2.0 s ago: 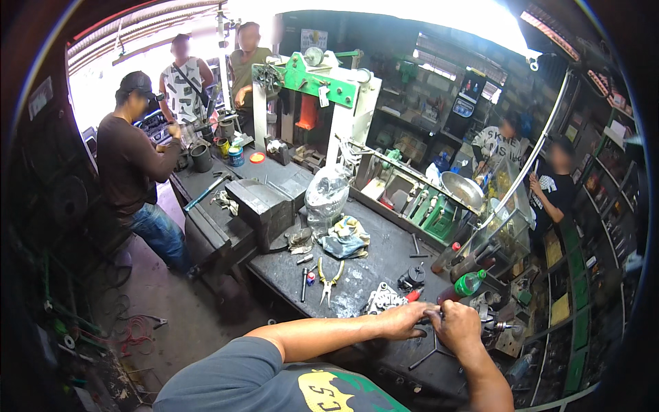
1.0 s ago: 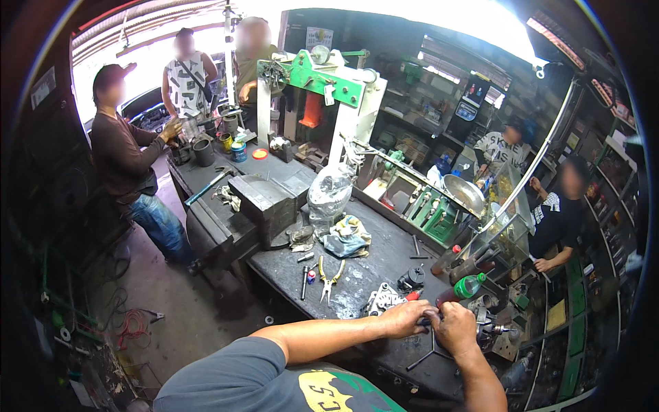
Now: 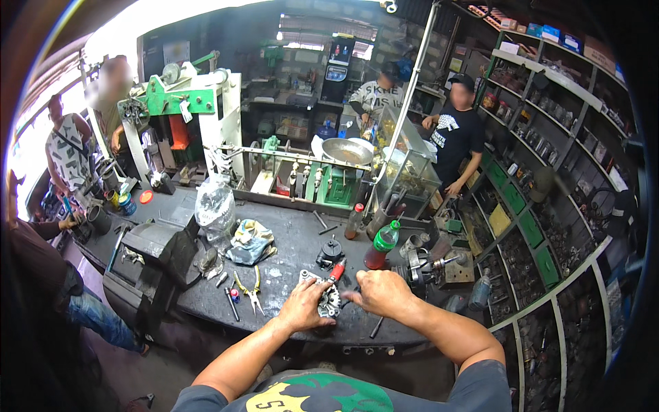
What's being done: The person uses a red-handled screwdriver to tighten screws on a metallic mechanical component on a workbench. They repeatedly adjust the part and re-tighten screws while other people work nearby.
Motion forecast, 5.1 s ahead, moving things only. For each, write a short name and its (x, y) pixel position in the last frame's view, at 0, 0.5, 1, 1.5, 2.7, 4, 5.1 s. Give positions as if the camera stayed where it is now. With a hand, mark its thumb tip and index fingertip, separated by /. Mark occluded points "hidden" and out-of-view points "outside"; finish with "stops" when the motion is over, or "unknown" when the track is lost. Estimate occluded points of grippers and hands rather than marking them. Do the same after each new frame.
left hand: (332, 323)/(329, 283) (324, 324)/(327, 285) (324, 324)/(326, 287) (324, 324)/(327, 288) (326, 327)/(330, 292) (329, 326)/(334, 289) (318, 329)/(322, 289)
right hand: (349, 299)/(361, 285) (346, 300)/(356, 286) (346, 306)/(346, 288) (349, 303)/(350, 284) (345, 312)/(355, 294) (354, 304)/(359, 291) (351, 304)/(359, 288)

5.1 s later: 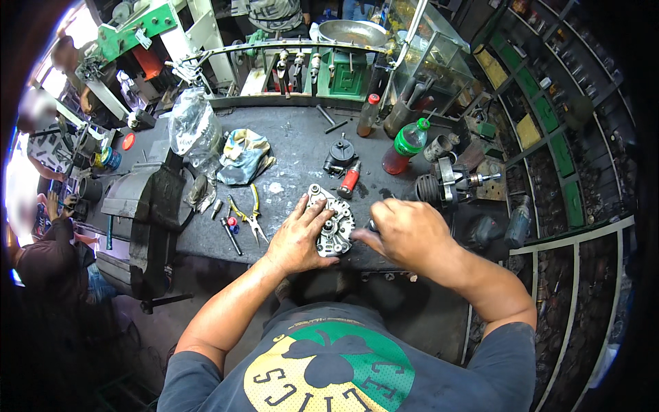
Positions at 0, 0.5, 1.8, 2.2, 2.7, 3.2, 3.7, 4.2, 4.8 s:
blue-handled screwdriver with metal cap: (372, 226) (366, 232) (374, 223) (372, 235) (366, 253) (367, 246) (361, 250) (361, 253) (374, 259)
right hand: (368, 238)/(379, 216) (359, 251)/(370, 221) (367, 235)/(371, 213) (366, 248)/(372, 219) (358, 280)/(324, 273) (353, 267)/(326, 255) (342, 257)/(325, 246) (338, 252)/(331, 236) (351, 248)/(358, 232)

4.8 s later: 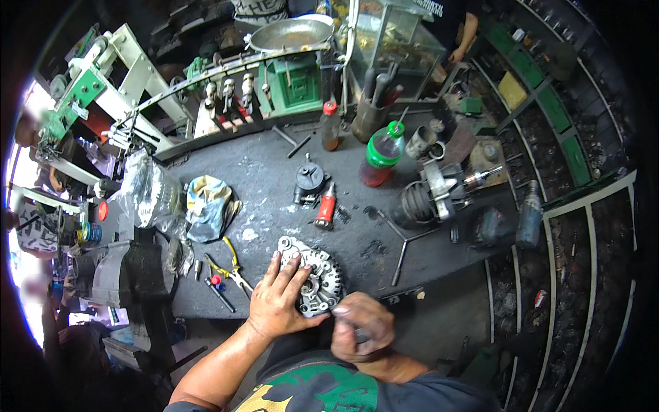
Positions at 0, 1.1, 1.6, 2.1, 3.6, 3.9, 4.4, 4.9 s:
blue-handled screwdriver with metal cap: (357, 332) (350, 329) (372, 318) (358, 329) (357, 333) (366, 312) (362, 332) (400, 278)
left hand: (322, 312)/(309, 266) (311, 316)/(314, 267) (325, 312)/(310, 266) (314, 320)/(314, 275) (315, 320)/(314, 275) (325, 311)/(312, 265) (315, 320)/(315, 272) (294, 304)/(312, 249)
right hand: (329, 321)/(332, 306) (339, 355)/(344, 338) (343, 310)/(353, 305) (340, 354)/(349, 338) (336, 350)/(349, 340) (333, 313)/(345, 307) (337, 347)/(347, 337) (377, 278)/(376, 280)

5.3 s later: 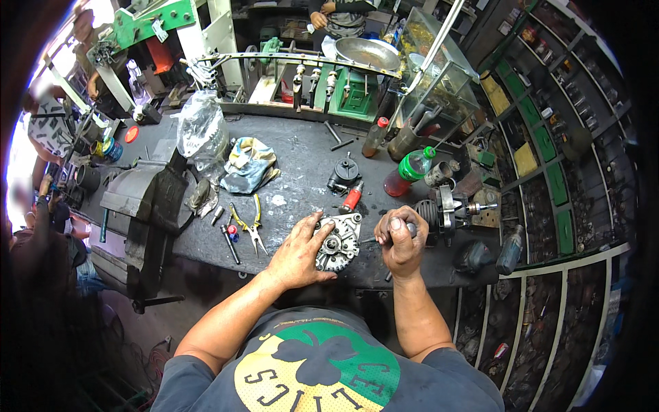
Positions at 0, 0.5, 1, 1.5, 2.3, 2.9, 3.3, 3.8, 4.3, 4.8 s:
silver metal alternator housing: (334, 243) (335, 241) (342, 238) (343, 235) (338, 235) (348, 240) (340, 256) (343, 246) (339, 256) (338, 256)
blue-handled screwdriver with metal cap: (399, 233) (394, 233) (383, 226) (395, 225) (390, 230) (374, 236) (368, 220) (371, 218) (371, 229) (369, 221)
left hand: (329, 276)/(331, 222) (332, 273)/(333, 222) (338, 269)/(338, 215) (339, 267)/(339, 212) (332, 266)/(329, 216) (359, 252)/(355, 197) (367, 238)/(368, 220) (360, 237)/(366, 213) (363, 241)/(365, 215) (368, 229)/(373, 207)
right hand: (392, 221)/(389, 228) (393, 221)/(391, 228) (390, 212)/(396, 195) (396, 232)/(400, 203) (377, 239)/(385, 218) (365, 249)/(380, 218) (369, 238)/(380, 219) (367, 232)/(384, 211) (367, 250)/(379, 220) (365, 234)/(380, 210)

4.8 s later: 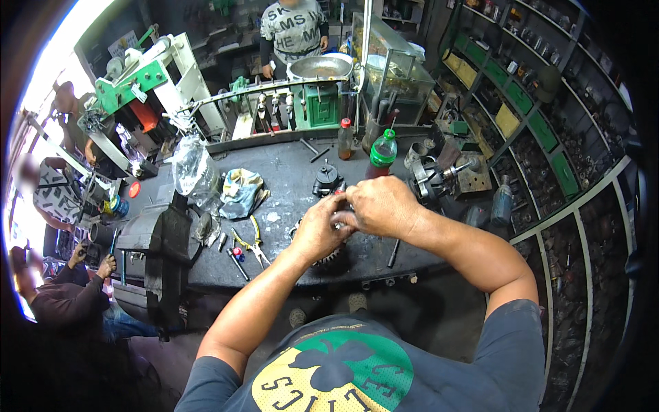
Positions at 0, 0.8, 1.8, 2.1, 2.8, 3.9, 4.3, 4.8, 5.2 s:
silver metal alternator housing: (327, 247) (313, 239) (314, 236) (313, 236) (321, 246) (323, 251) (328, 249) (324, 245) (332, 234)
blue-handled screwdriver with metal cap: (345, 207) (352, 208) (358, 211) (357, 211) (355, 205) (349, 212) (348, 212) stops
left hand: (349, 217)/(348, 195) (359, 225)/(352, 200) (355, 226)/(353, 198) (356, 225)/(354, 201) (354, 226)/(355, 202) (350, 227)/(349, 206) (344, 228)/(347, 208) (355, 220)/(353, 211) (342, 239)/(332, 192)
right hand: (344, 220)/(353, 195) (355, 219)/(361, 194) (353, 218)/(366, 197) (357, 221)/(358, 198) (351, 212)/(360, 194) (346, 219)/(359, 201) (339, 225)/(348, 205) (346, 215)/(351, 201) (343, 223)/(354, 208)

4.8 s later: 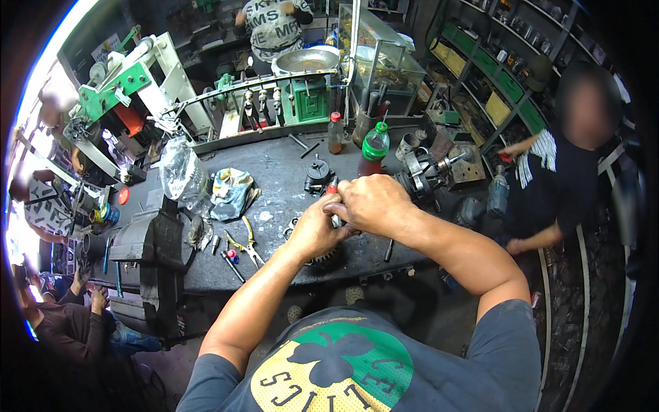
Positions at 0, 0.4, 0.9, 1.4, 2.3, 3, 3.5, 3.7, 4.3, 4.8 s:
silver metal alternator housing: (319, 245) (327, 233) (324, 242) (319, 243) (326, 244) (325, 246) (326, 244) (328, 244) (326, 244) (327, 251)
blue-handled screwdriver with metal cap: (338, 210) (340, 215) (342, 222) (345, 230) (348, 246) (359, 260) (361, 241) (355, 258) (363, 245) (358, 273)
left hand: (349, 217)/(347, 208) (337, 237)/(324, 190) (332, 268)/(315, 219) (322, 273)/(315, 228) (317, 274)/(329, 227) (314, 277)/(332, 229) (327, 276)/(323, 230) (312, 275)/(332, 228) (329, 275)/(321, 231) (309, 278)/(337, 240)
right hand: (341, 213)/(345, 198) (338, 222)/(348, 206) (336, 227)/(334, 215) (324, 233)/(321, 210) (333, 260)/(333, 256) (350, 281)/(353, 264) (345, 247)/(353, 244) (348, 279)/(348, 258) (346, 252)/(353, 250) (349, 285)/(354, 278)

